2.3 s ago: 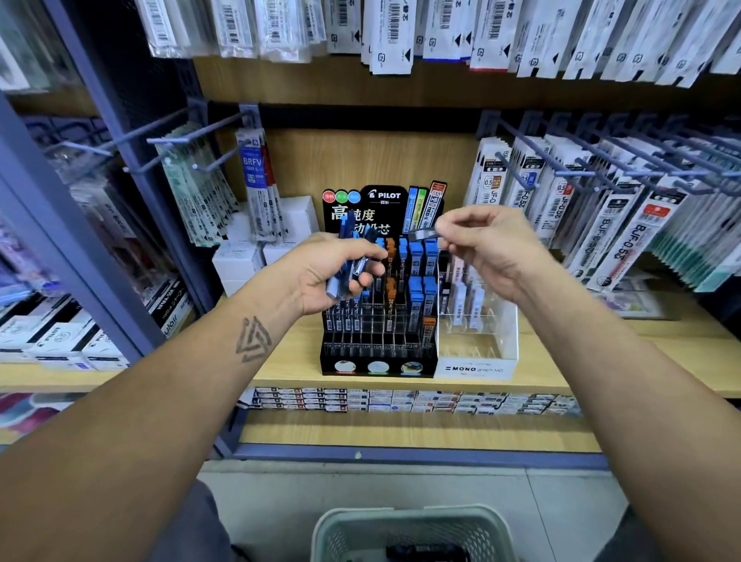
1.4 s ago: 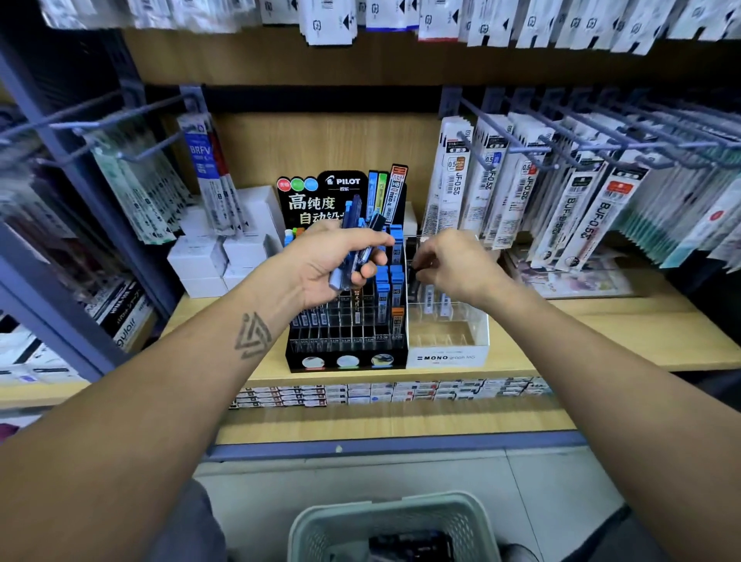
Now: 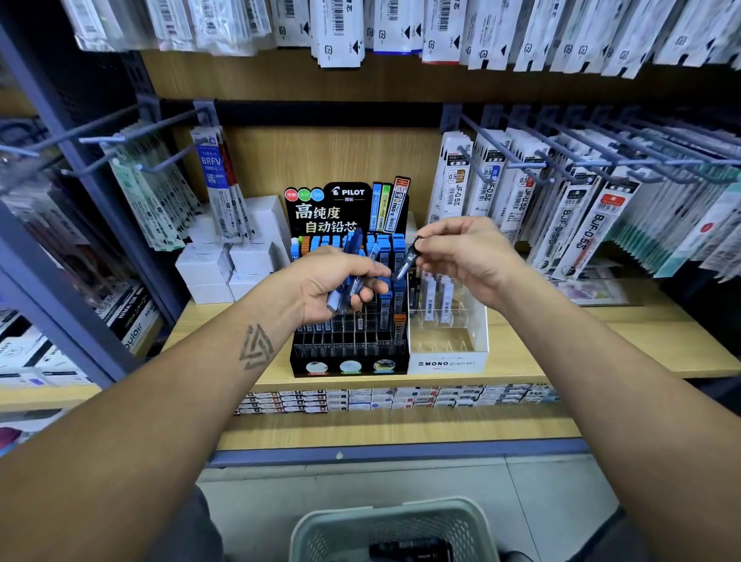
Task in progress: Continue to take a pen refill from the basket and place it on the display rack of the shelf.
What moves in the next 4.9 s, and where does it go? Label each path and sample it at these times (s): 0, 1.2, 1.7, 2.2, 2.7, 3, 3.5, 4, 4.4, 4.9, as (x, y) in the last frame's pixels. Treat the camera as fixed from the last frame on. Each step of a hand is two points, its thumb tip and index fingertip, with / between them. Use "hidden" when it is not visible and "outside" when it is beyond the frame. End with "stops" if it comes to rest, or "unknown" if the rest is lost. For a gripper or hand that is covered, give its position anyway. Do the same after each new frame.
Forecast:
dark lead refill case with blue cap: hidden (374, 267) (362, 267) (334, 286) (337, 278) (333, 286) hidden hidden hidden hidden
left hand: (381, 275)/(386, 278) (377, 287)/(392, 283) (353, 272)/(356, 274) (303, 254)/(302, 255) (310, 254)/(307, 255) (317, 260)/(311, 260) (339, 277)/(327, 273) (354, 277)/(342, 269) (343, 270)/(334, 268) (327, 275)/(327, 272)
right hand: (421, 251)/(421, 241) (386, 251)/(382, 258) (377, 257)/(373, 254) (345, 266)/(342, 260) (341, 264)/(337, 253) (338, 274)/(333, 274) (343, 262)/(337, 266) (345, 262)/(344, 255) (347, 265)/(343, 251) (351, 251)/(349, 239)

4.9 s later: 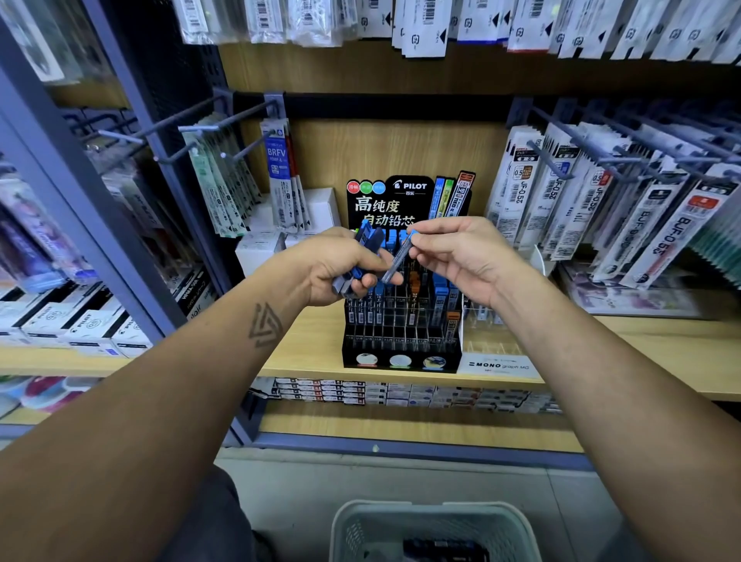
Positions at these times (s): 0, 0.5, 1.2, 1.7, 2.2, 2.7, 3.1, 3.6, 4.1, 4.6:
blue lead refill case: hidden hidden hidden hidden hidden (390, 266) (409, 252) (438, 221) (469, 283) (461, 286)
blue HB lead refill case: hidden hidden hidden hidden hidden hidden (390, 239) (411, 221) (395, 225) (411, 231)
left hand: (387, 268)/(388, 265) (381, 262)/(377, 253) (383, 251)/(377, 244) (388, 250)/(379, 244) (395, 250)/(378, 246) (413, 251)/(408, 266) (411, 246)/(419, 259) (438, 231)/(435, 234) (421, 234)/(418, 242) (434, 245)/(437, 255)
right hand: (413, 245)/(410, 233) (418, 250)/(414, 237) (399, 252)/(390, 245) (393, 267)/(389, 260) (406, 247)/(399, 244) (412, 248)/(406, 232) (429, 247)/(426, 227) (440, 250)/(441, 238) (490, 270)/(484, 255) (462, 273)/(459, 266)

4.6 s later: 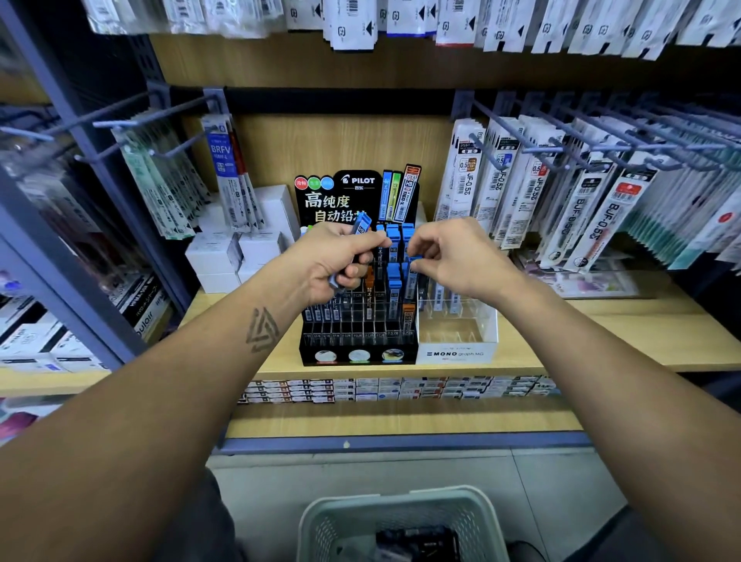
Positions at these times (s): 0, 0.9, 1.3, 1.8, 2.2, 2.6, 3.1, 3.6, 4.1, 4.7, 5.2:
blue HB lead refill case: (360, 226) (391, 234) (399, 232) (420, 275) (413, 283) (408, 287) (393, 305) (392, 315) (393, 322) stops
clear lead refill case with blue cap: hidden hidden hidden hidden hidden hidden hidden hidden (351, 272) (344, 247) (345, 253)
pale blue lead refill case: hidden hidden hidden hidden hidden hidden hidden hidden (342, 274) (319, 273) (292, 275)
left hand: (383, 239)/(387, 248) (382, 262)/(386, 268) (389, 250)/(394, 266) (380, 275)/(381, 275) (382, 277)/(382, 277) (385, 295)/(385, 290) (371, 283)/(373, 281) (374, 282)/(376, 281) (359, 247)/(372, 243) (330, 248)/(341, 250) (333, 244)/(334, 245)
right hand: (412, 266)/(409, 258) (404, 241)/(404, 232) (416, 239)/(412, 234) (424, 264)/(423, 254) (411, 272)/(413, 263) (413, 265)/(409, 262) (394, 295)/(390, 289) (393, 303)/(392, 299) (384, 271)/(381, 261) (360, 273)/(360, 254) (347, 255)/(338, 222)

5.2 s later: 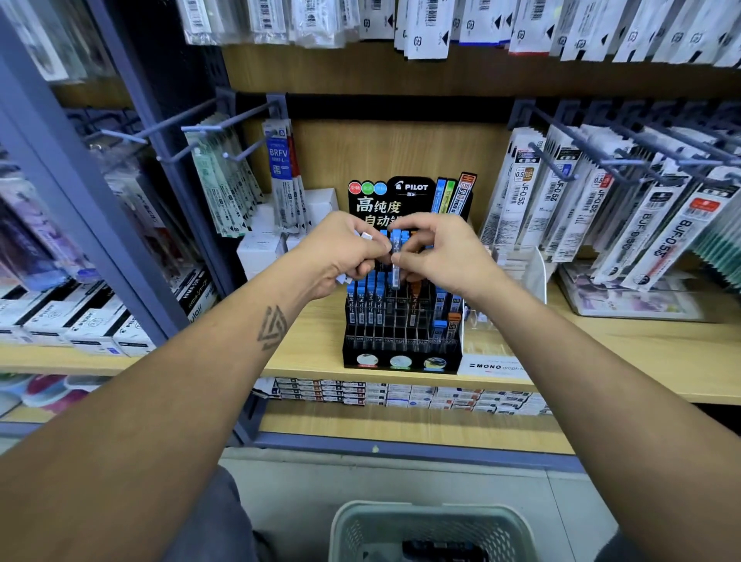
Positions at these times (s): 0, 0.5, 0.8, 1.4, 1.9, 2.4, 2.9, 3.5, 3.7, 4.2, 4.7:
clear lead refill case with blue cap: (396, 258) (390, 274) (390, 272) (393, 279) (392, 281) (394, 289) hidden hidden hidden hidden hidden
white lead refill case: hidden hidden hidden hidden hidden hidden (382, 257) (451, 238) (467, 239) (457, 243) (448, 243)
pale blue lead refill case: (343, 278) (333, 278) (334, 280) (337, 282) (337, 282) (339, 282) (365, 267) (405, 267) (428, 262) (427, 257) (436, 254)
left hand: (384, 249)/(386, 250) (372, 254)/(373, 255) (373, 257)/(375, 257) (376, 261)/(377, 261) (376, 261)/(376, 260) (379, 256)/(381, 261) (384, 222)/(406, 223) (433, 214)/(439, 239) (439, 237)/(451, 241) (428, 239)/(447, 245) (437, 236)/(457, 232)
right hand: (398, 260)/(391, 227) (394, 261)/(394, 251) (391, 267)/(388, 256) (390, 267)/(388, 257) (390, 272)/(395, 264) (391, 281)/(391, 280) (391, 264)/(392, 258) (466, 267)/(461, 253) (478, 267)/(474, 252) (469, 270)/(466, 256) (452, 271)/(452, 262)

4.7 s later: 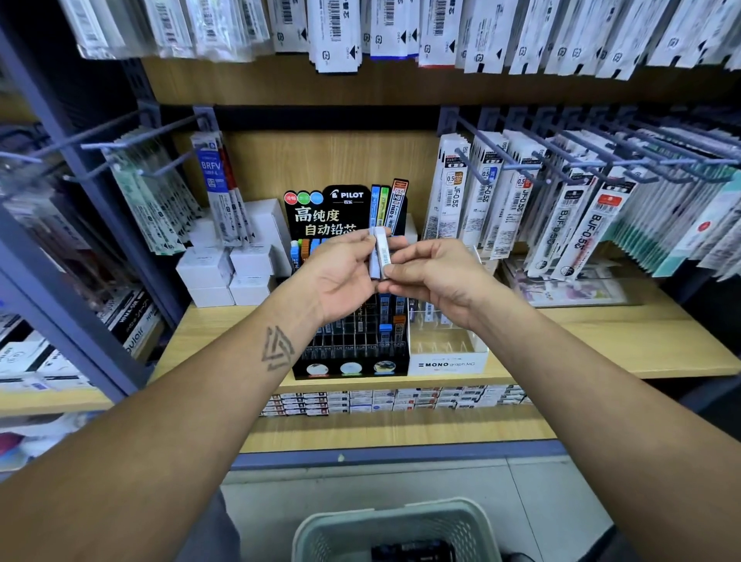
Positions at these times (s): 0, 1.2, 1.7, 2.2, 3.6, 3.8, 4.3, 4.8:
white lead refill case: (383, 248) (461, 247) (449, 252) (451, 269) hidden hidden hidden hidden
pale blue lead refill case: (374, 260) (389, 253) (395, 256) (409, 263) (434, 268) (440, 267) (445, 281) (444, 288)
left hand: (374, 242)/(392, 237) (387, 247)/(402, 251) (395, 248)/(410, 254) (408, 259)/(411, 259) (413, 280)/(415, 271) (422, 290)/(420, 279) (406, 282)/(408, 273) (402, 281)/(408, 275)
right hand: (389, 275)/(390, 266) (473, 235)/(476, 229) (456, 238)/(453, 230) (454, 271)/(453, 266) (456, 266)/(454, 255) (455, 263)/(455, 251) (451, 278)/(447, 272) (451, 284)/(445, 277)

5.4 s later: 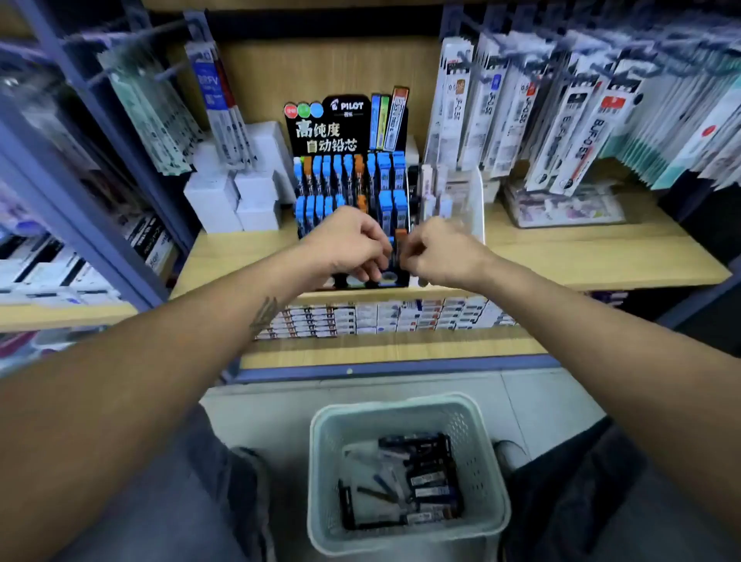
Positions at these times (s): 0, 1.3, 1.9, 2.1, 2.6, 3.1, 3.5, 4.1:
bunch of assorted lead refill cases: hidden hidden hidden hidden (395, 468) (390, 470) (379, 477) (378, 471)
left hand: (371, 265)/(384, 270) (393, 487)/(396, 445) (393, 494)/(385, 457) (385, 502)/(372, 460) (389, 482)/(375, 466) (401, 454)/(398, 462) (400, 450)/(390, 464) (390, 457)/(389, 458)
right hand: (415, 281)/(405, 288) (425, 482)/(426, 435) (435, 488)/(425, 454) (427, 490)/(421, 455) (409, 477)/(405, 463) (412, 482)/(392, 463) (403, 482)/(379, 462) (407, 469)/(397, 455)

